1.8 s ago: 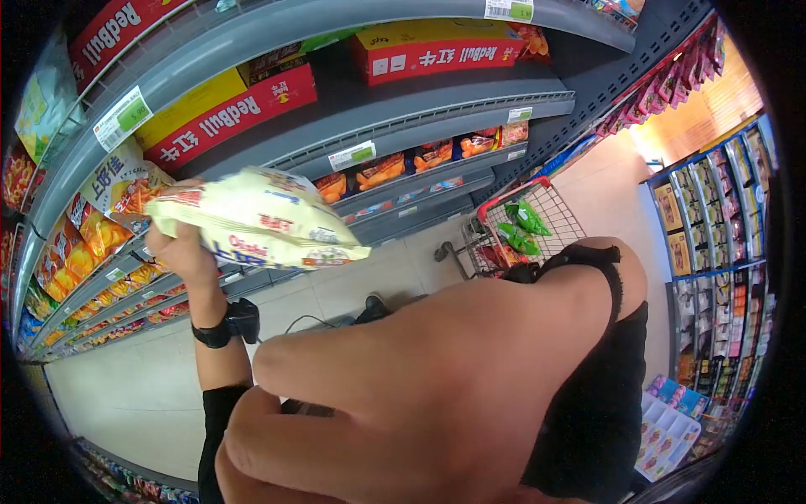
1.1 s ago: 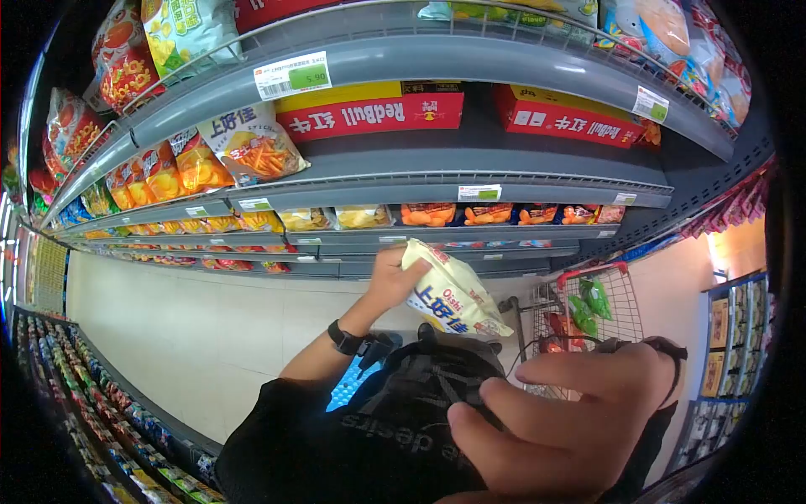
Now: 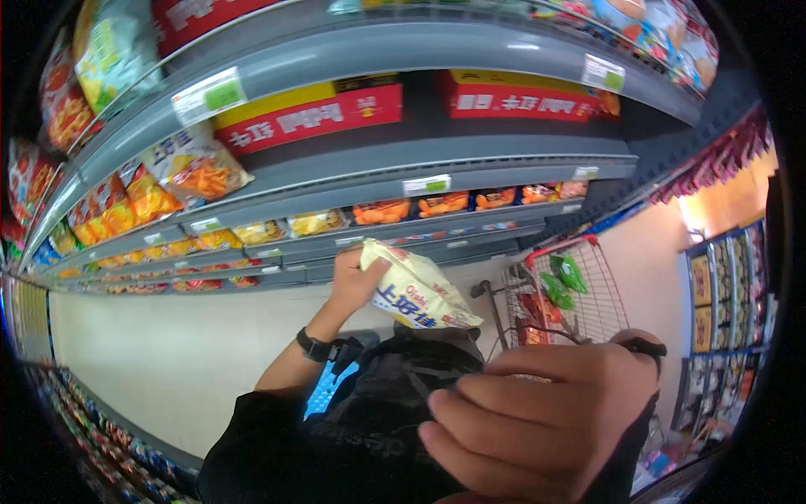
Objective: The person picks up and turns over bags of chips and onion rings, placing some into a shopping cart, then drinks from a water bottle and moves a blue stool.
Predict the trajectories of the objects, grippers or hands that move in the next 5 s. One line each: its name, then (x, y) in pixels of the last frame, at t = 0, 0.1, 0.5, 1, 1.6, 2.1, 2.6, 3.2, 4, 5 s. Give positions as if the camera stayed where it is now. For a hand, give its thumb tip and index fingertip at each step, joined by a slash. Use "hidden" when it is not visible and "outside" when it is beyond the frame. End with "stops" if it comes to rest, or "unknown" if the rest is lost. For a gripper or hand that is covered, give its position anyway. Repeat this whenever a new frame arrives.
cream Oishi cheese sticks bag: (417, 290) (427, 285) (489, 293) (591, 316) (657, 351) (635, 360) (621, 345) (619, 306) (608, 317) (629, 367)
left hand: (389, 261)/(398, 257) (394, 257)/(402, 251) (427, 258)/(430, 255) (522, 257)/(519, 253) (632, 321)/(632, 299) (608, 343)/(613, 324) (593, 320)/(597, 301) (575, 313)/(588, 285) (598, 306)/(599, 295) (608, 341)/(606, 332)
right hand: (447, 466)/(430, 426) (455, 459)/(433, 422) (538, 457)/(528, 425) (599, 343)/(627, 291) (622, 359)/(635, 342) (620, 365)/(625, 354) (602, 356)/(608, 345) (579, 323)/(611, 317) (609, 337)/(605, 325) (618, 373)/(614, 366)

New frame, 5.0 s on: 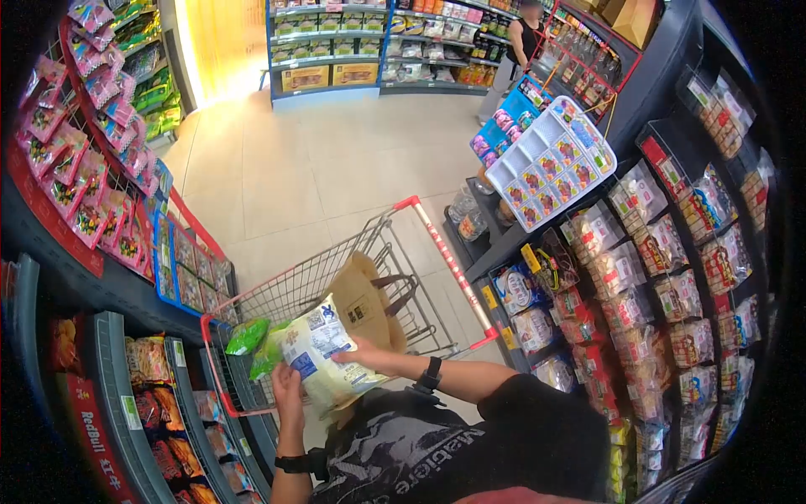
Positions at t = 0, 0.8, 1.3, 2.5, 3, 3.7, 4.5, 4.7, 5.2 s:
cream Oishi cheese sticks bag: (321, 357) (312, 357) (341, 374) (288, 302) (316, 329) (303, 325) stops
left hand: (293, 372)/(287, 360) (301, 369)/(303, 360) (312, 386)/(303, 382) unknown
right hand: (333, 358)/(329, 343) (336, 356)/(327, 354) (337, 370)/(335, 375) (308, 369)/(308, 369) (325, 416)/(325, 417) outside outside outside outside

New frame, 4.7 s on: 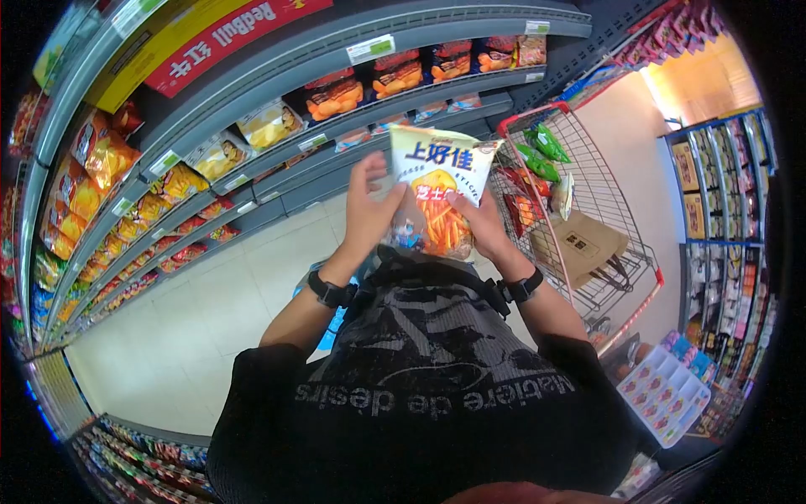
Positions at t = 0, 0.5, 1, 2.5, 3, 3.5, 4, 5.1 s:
cream Oishi cheese sticks bag: (436, 192) (384, 184) (431, 196) (542, 178) (548, 205) (549, 215) (544, 231) (539, 226)
left hand: (402, 186)/(379, 154) (362, 194)/(354, 180) (419, 194)/(406, 174) (578, 177)/(565, 172) (562, 190)/(555, 191) (499, 190)/(492, 188) (344, 194)/(345, 190) (320, 202)/(324, 197)
right hand: (451, 196)/(452, 181) (421, 195)/(430, 153) (454, 192)/(449, 179) (592, 199)/(594, 180) (584, 208)/(568, 209) (564, 229)/(562, 220) (569, 224)/(566, 228) (544, 240)/(543, 238)

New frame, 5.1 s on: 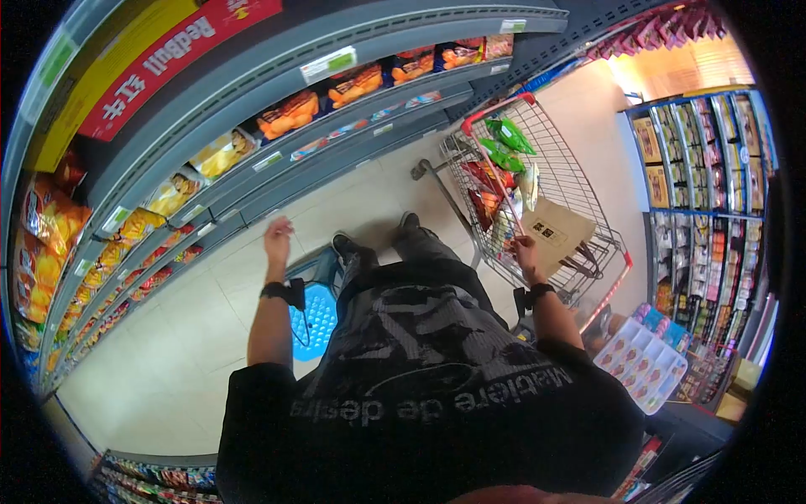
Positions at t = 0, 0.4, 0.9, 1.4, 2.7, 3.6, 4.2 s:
green onion rings bag: (509, 135) (509, 135) (509, 135) (510, 134) (296, 241) (348, 190) (345, 170)
left hand: (283, 224)/(286, 219) (337, 255)/(336, 249) (375, 293)/(367, 287) (381, 302)/(373, 297) (255, 256)/(250, 233) (336, 241)/(286, 194) (306, 223)/(259, 195)
right hand: (514, 240)/(513, 238) (541, 184)/(537, 185) (526, 145)/(521, 144) (523, 150)/(526, 147) (380, 246)/(365, 226) (368, 194)/(364, 164) (354, 178)/(355, 146)

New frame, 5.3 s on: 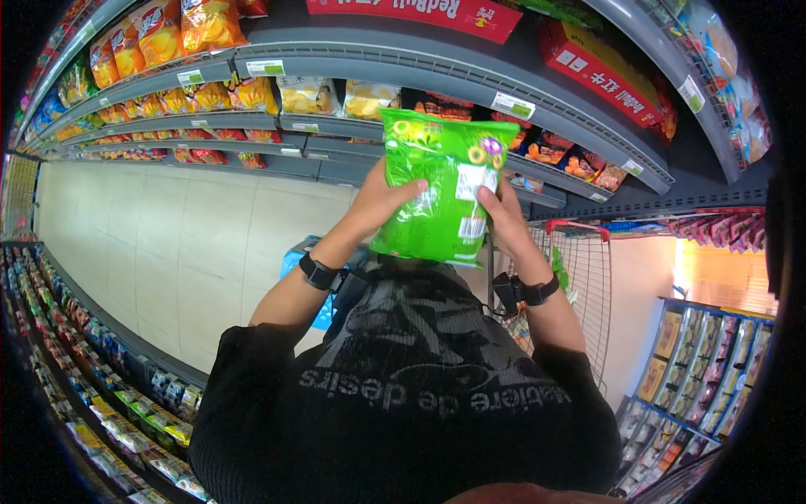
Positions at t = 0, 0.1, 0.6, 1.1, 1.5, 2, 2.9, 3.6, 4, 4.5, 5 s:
cream Oishi cheese sticks bag: (568, 321) (568, 321) (568, 321) (568, 321) (568, 321) (568, 321) (568, 321) (549, 316) stops
green onion rings bag: (441, 188) (435, 188) (433, 192) (433, 155) (477, 60) (505, 16) (461, 12) (499, 27) stops
left hand: (424, 182)/(418, 157) (420, 171)/(419, 156) (420, 170)/(419, 160) (431, 185)/(416, 142) (447, 71)/(424, 32) (497, 42)/(476, 3) (466, 12)/(433, 5) (485, 248)/(486, 235) (470, 258)/(468, 250) (432, 257)/(430, 249) (452, 262)/(450, 255)
right hand: (477, 188)/(474, 172) (471, 192)/(461, 180) (465, 191)/(451, 186) (455, 225)/(465, 172) (518, 93)/(527, 70) (535, 58)/(548, 39) (561, 318)/(557, 319) (518, 321)/(520, 319) (514, 333)/(514, 330) (522, 336)/(521, 323) (535, 332)/(533, 328)

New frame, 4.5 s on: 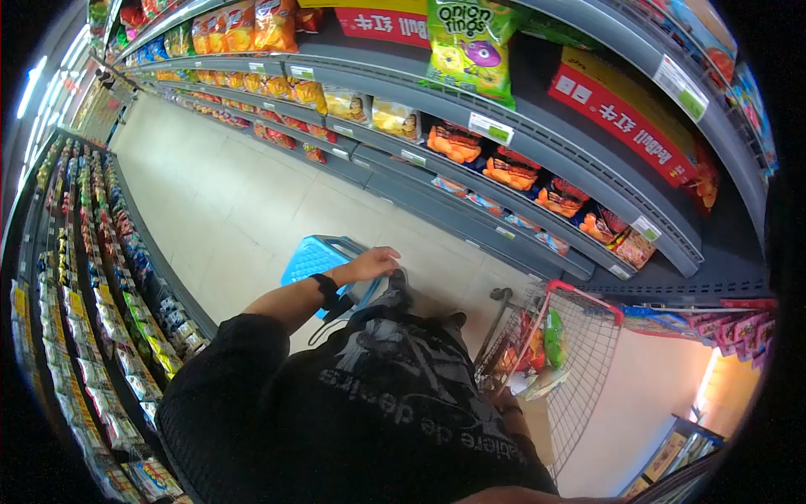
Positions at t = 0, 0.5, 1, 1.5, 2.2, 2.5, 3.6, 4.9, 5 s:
cream Oishi cheese sticks bag: (514, 382) (523, 385) (550, 354) (401, 226) (332, 187) (353, 176) (335, 171) (281, 92) (282, 87)
left hand: (396, 264)/(400, 258) (414, 277)/(418, 272) (452, 283)/(459, 279) (383, 211)/(410, 222) (321, 194)/(333, 170) (322, 185)/(325, 150) (320, 171)/(329, 148) (282, 111)/(273, 89) (278, 98)/(270, 81)
right hand: (483, 393)/(489, 380) (508, 399)/(509, 395) (571, 375)/(574, 377) (385, 280)/(387, 276) (337, 197)/(367, 164) (372, 187)/(392, 176) (351, 177)/(375, 159) (282, 148)/(283, 102) (287, 126)/(296, 82)

